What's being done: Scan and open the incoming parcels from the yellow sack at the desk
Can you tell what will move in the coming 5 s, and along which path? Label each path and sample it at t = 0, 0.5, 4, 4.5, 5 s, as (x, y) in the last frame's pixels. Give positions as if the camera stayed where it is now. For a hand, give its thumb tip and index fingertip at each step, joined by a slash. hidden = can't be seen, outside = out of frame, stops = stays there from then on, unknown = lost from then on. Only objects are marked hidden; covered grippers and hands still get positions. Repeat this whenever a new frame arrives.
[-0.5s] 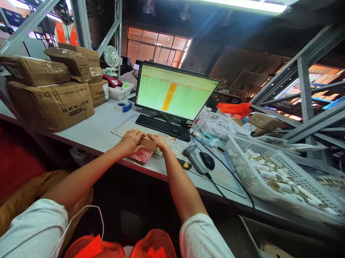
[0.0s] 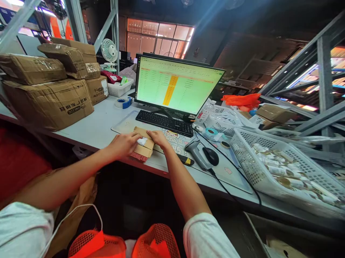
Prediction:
clear bubble wrap: (142, 141) (146, 139) (134, 132) stops
left hand: (137, 144)/(141, 141) (144, 141)/(147, 138) (128, 136)/(125, 135) (129, 137)/(125, 134) (131, 138)/(126, 134)
right hand: (146, 131)/(150, 138) (151, 133)/(156, 142) unknown

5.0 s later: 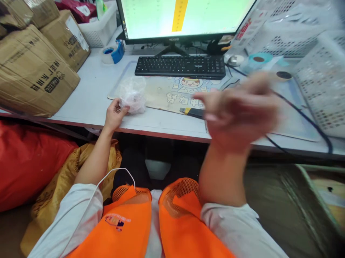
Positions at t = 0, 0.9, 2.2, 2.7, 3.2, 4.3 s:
clear bubble wrap: (133, 95) (134, 106) (164, 142) outside hidden hidden
round white cosmetic compact: hidden hidden hidden (129, 105) (155, 113) (153, 114)
gray barcode scanner: (233, 101) (233, 101) (233, 101) (233, 101) (233, 101) (167, 105)
left hand: (131, 107)/(125, 103) (131, 108)/(129, 102) (161, 138)/(166, 127) (128, 106)/(128, 102) (157, 125)/(157, 111) (157, 124)/(153, 110)
right hand: (188, 94)/(180, 91) (146, 110)/(145, 110) (180, 146)/(180, 145) unknown

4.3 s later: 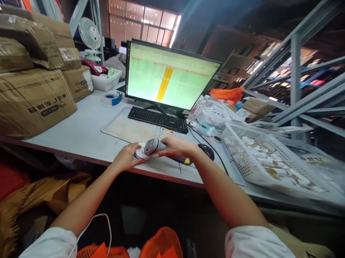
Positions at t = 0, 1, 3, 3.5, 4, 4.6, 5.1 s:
round white cosmetic compact: (141, 151) (131, 144) hidden hidden hidden hidden hidden
gray barcode scanner: (155, 147) (194, 144) hidden hidden hidden (193, 150) (194, 145)
taped brown parcel with white and yellow label: hidden hidden hidden hidden (39, 216) (136, 140) (140, 138)
left hand: (144, 161)/(142, 147) (135, 146)/(127, 133) unknown
right hand: (155, 157)/(162, 152) (170, 129)/(170, 125) (129, 148)/(130, 147) unknown

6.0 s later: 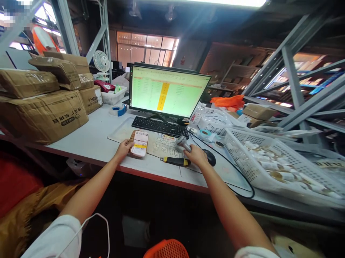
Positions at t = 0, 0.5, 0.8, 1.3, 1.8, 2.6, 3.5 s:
gray barcode scanner: (183, 145) (195, 149) stops
taped brown parcel with white and yellow label: (139, 143) (140, 145) (140, 145) (140, 140) (147, 162) (146, 162) (152, 165)
black and yellow utility knife: (176, 161) (176, 161) (176, 161) (176, 161) (176, 162) (172, 180) (183, 187)
left hand: (137, 143)/(134, 143) (136, 142)/(134, 142) (138, 142)/(135, 142) (135, 144)/(135, 139) (140, 167)/(146, 156) (140, 173)/(142, 150) (143, 172)/(141, 164)
right hand: (184, 151)/(188, 151) (176, 138)/(177, 134) (170, 136)/(175, 134) (164, 147)/(164, 142) (174, 164)/(173, 159) (167, 167)/(161, 161) (180, 175)/(176, 166)

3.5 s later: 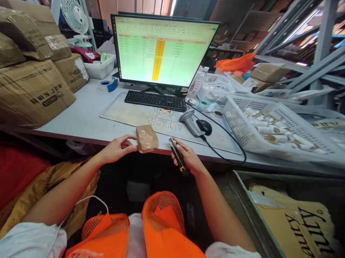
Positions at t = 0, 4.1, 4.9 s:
taped brown parcel with white and yellow label: (147, 138) (145, 162) (140, 133)
black and yellow utility knife: (178, 156) (155, 117) (166, 138)
left hand: (137, 146)/(136, 138) (139, 165)/(139, 159) (136, 145)/(133, 123)
right hand: (176, 145)/(173, 138) (150, 110)/(150, 104) (159, 132)/(154, 124)

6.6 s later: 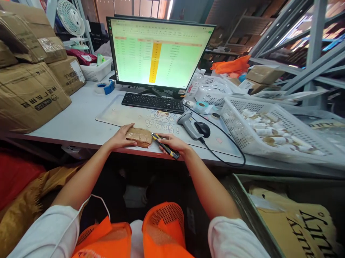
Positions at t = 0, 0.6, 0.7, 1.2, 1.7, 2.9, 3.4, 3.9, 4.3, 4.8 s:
taped brown parcel with white and yellow label: (139, 137) (139, 137) (138, 136) (138, 136) (135, 137) (134, 134) (134, 137) (138, 134) (133, 132) (132, 130)
black and yellow utility knife: (166, 147) (166, 147) (166, 146) (167, 149) (126, 128) (169, 141) (169, 141) (164, 135) (146, 126) (128, 136)
left hand: (137, 144)/(134, 124) (138, 144)/(135, 125) (137, 144)/(135, 125) (137, 143)/(132, 124) (135, 144)/(131, 123) (136, 141)/(133, 128) (138, 135)/(137, 132) (132, 142)/(128, 124) (130, 141)/(125, 124) (128, 140)/(124, 124)
right hand: (157, 140)/(153, 134) (158, 139)/(154, 133) (158, 140)/(154, 134) (159, 144)/(154, 136) (131, 133)/(129, 131) (138, 141)/(137, 135) (140, 140)/(137, 136) (165, 137)/(167, 130) (152, 127)/(149, 128) (134, 137)/(134, 133)

